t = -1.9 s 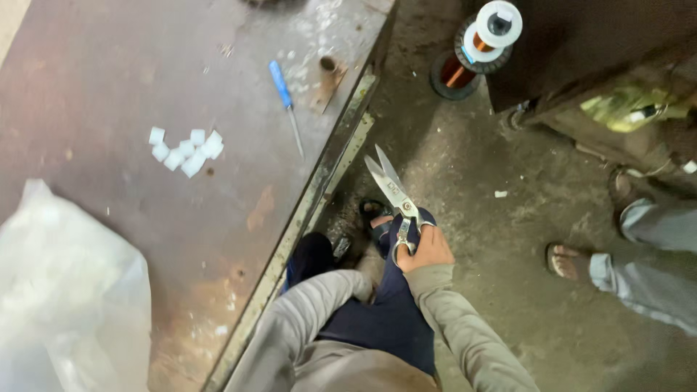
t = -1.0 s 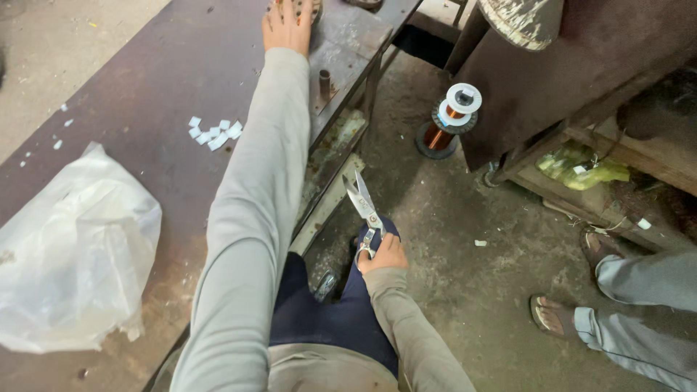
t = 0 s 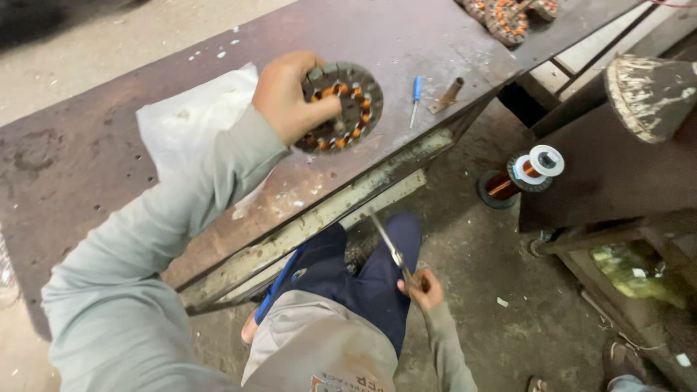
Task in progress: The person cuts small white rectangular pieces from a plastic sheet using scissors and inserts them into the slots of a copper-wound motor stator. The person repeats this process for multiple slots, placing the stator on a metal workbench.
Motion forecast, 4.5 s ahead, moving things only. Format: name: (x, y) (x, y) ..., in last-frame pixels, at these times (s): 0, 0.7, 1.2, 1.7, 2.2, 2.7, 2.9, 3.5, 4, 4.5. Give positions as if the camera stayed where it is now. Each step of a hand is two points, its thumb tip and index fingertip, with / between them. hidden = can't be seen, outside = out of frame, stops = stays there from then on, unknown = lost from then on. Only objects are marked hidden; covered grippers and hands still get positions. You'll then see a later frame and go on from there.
large metal scissors: (396, 257) (341, 316) (341, 316) (341, 316) (341, 316) (341, 316) (341, 316) (334, 332) (359, 339) (379, 324)
copper-wound motor stator: (335, 108) (286, 161) (294, 134) (299, 141) (301, 135) (302, 134) (303, 133) (276, 142) stops
blue-handled screwdriver: (416, 100) (416, 100) (433, 91) (300, 220) (296, 188) (284, 179) (271, 189) stops
left hand: (331, 104)/(318, 83) (283, 158)/(278, 141) (287, 124)/(286, 118) (289, 124)/(292, 118) (286, 130)/(290, 108) (286, 130)/(293, 109) (288, 130)/(294, 109) (272, 118)/(263, 104) (411, 87)/(411, 80) (329, 82)/(324, 76)
right hand: (395, 283)/(412, 282) (386, 177)/(396, 176) (436, 114)/(448, 112) (330, 245)/(334, 242) (316, 208)/(319, 208) (292, 170)/(306, 168) (303, 158)/(317, 153) (355, 349)/(357, 333) (376, 384)/(384, 360) (395, 363)/(401, 347)

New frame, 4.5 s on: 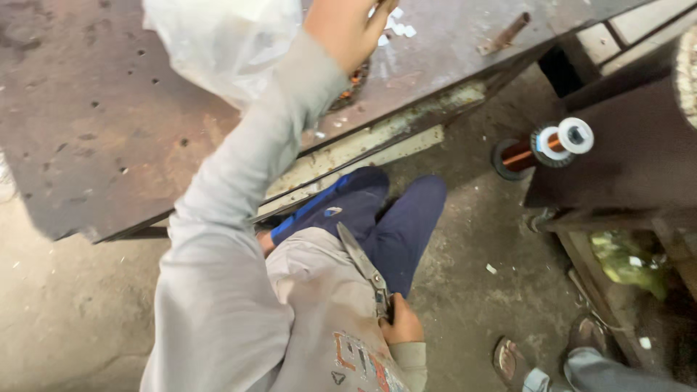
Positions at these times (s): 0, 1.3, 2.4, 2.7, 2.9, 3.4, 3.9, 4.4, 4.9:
large metal scissors: (375, 280) (376, 248) (374, 245) (372, 246) (368, 246) (359, 250) (372, 247) stops
translucent white plastic bag: (218, 41) (167, 20) outside outside outside outside (130, 4) outside outside
left hand: (389, 8)/(386, 0) (201, 101)/(201, 75) (196, 19)/(195, 16) outside outside outside (200, 54)/(201, 40) (203, 37)/(198, 18) (144, 117)/(147, 105)
right hand: (384, 317)/(392, 304) (399, 281)/(399, 271) (389, 276)/(393, 268) (388, 278)/(394, 272) (388, 281)/(391, 274) (377, 284)/(381, 277) (389, 279)/(394, 274) stops

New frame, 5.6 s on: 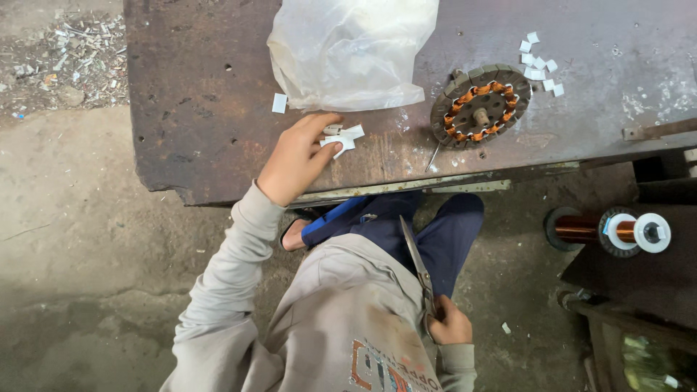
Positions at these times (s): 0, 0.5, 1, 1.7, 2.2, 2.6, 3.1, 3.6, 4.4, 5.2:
large metal scissors: (424, 279) (402, 276) (354, 219) (348, 223) (346, 229) (345, 232) (347, 233) (346, 234) (340, 228) (419, 282)
bunch of white plastic pieces: (341, 138) (354, 144) stops
small white plastic piece: hidden (300, 152) (309, 172) (320, 181) (328, 189) (330, 193) (330, 195) (327, 193) (326, 204) (380, 196)
left hand: (338, 146)/(340, 117) (303, 156)/(300, 146) (318, 186)/(311, 160) (323, 186)/(322, 172) (323, 194)/(322, 183) (322, 198)/(323, 187) (323, 199)/(321, 192) (322, 198)/(320, 190) (327, 207)/(325, 198) (374, 204)/(376, 189)
right hand: (431, 317)/(438, 308) (400, 320)/(395, 294) (347, 261)/(352, 247) (326, 253)/(347, 246) (323, 249)/(343, 244) (324, 247)/(344, 241) (328, 240)/(349, 243) (338, 242)/(348, 244) (330, 248)/(348, 244) (416, 303)/(440, 312)

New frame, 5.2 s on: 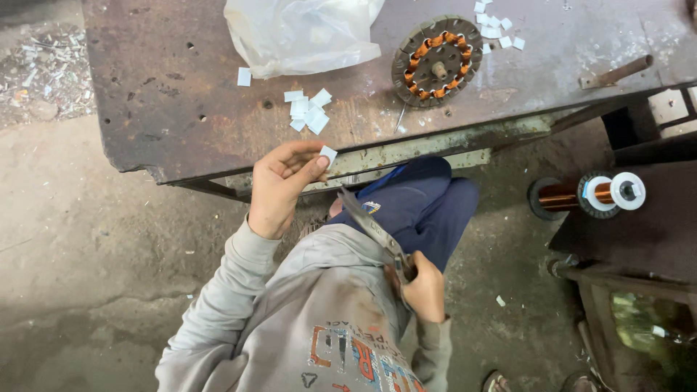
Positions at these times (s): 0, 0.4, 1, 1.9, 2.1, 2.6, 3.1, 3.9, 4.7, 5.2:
copper-wound motor stator: (438, 63) (438, 63) (438, 63) (431, 53) (431, 55) (443, 62) (434, 76) (436, 88) (431, 80) (420, 42)
small white plastic piece: (327, 157) (380, 175) (406, 166) (439, 21) (431, 24) (456, 52) (435, 70) (436, 74) (431, 63) (423, 45)
left hand: (321, 165)/(323, 151) (371, 182)/(374, 170) (399, 176)/(396, 172) (417, 54)/(416, 18) (418, 73)/(426, 34) (422, 87)/(446, 50) (425, 99)/(432, 70) (424, 120)/(432, 87) (421, 107)/(429, 73) (423, 52)/(420, 21)
right hand: (388, 265)/(412, 271) (402, 253)/(410, 233) (412, 176)/(415, 168) (436, 41)/(446, 31) (434, 44)/(441, 35) (445, 74)/(476, 48) (448, 91)/(452, 58) (444, 118)/(454, 94) (445, 101)/(452, 78) (443, 28)/outside

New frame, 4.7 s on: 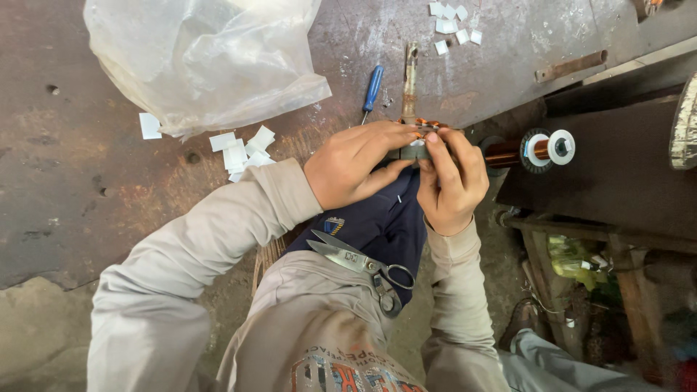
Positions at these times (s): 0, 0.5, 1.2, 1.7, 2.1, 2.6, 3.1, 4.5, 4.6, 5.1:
large metal scissors: (370, 267) (370, 267) (375, 255) (371, 260) (374, 256) (393, 257) (343, 238) (341, 231) (337, 233) (329, 254)
copper-wound motor stator: (412, 144) (395, 100) (407, 118) stops
small white plastic piece: (417, 143) (412, 140) (404, 136) stops
small white plastic piece: hidden hidden hidden (280, 149) (318, 194) (330, 211) (328, 233) (318, 236) (325, 235) (311, 224)
left hand: (400, 167)/(408, 135) (396, 100)/(388, 62) (262, 158)/(257, 150) (284, 153)/(280, 138) (321, 203)/(327, 181) (336, 221)/(327, 197) (329, 241)/(325, 221) (322, 248)/(317, 218) (321, 247)/(321, 225) (299, 225)/(296, 212)
right hand: (424, 153)/(433, 135) (418, 76)/(415, 45) (396, 299)/(394, 278) (400, 306)/(398, 275) (399, 300)/(401, 281) (380, 301)/(385, 284) (330, 293)/(341, 254) (330, 270)/(336, 264) (327, 270)/(334, 267) (323, 294)/(333, 285)

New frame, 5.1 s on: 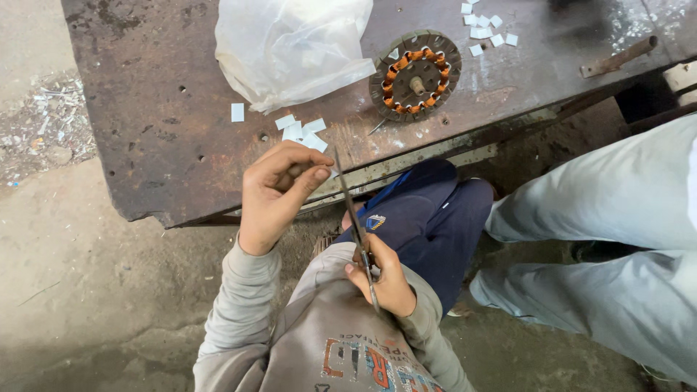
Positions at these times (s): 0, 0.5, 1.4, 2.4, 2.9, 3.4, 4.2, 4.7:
large metal scissors: (358, 234) (358, 244) (356, 246) (397, 273) (391, 268) stops
small white plastic piece: (332, 172) (320, 151) (327, 164) (338, 172) (390, 183) (398, 181) (378, 175) (410, 109)
left hand: (322, 172)/(321, 160) (324, 160)/(326, 142) (321, 162)/(318, 146) (337, 175)/(337, 164) (382, 188)/(384, 176) (389, 187)/(390, 179) (369, 176)/(359, 172) (371, 89)/(371, 68)
right hand: (348, 267)/(359, 259) (367, 295)/(357, 276) (358, 298)/(353, 275) (421, 309)/(420, 282) (403, 189)/(405, 181) (404, 189)/(407, 179) (375, 186)/(381, 161) (409, 115)/(418, 106)

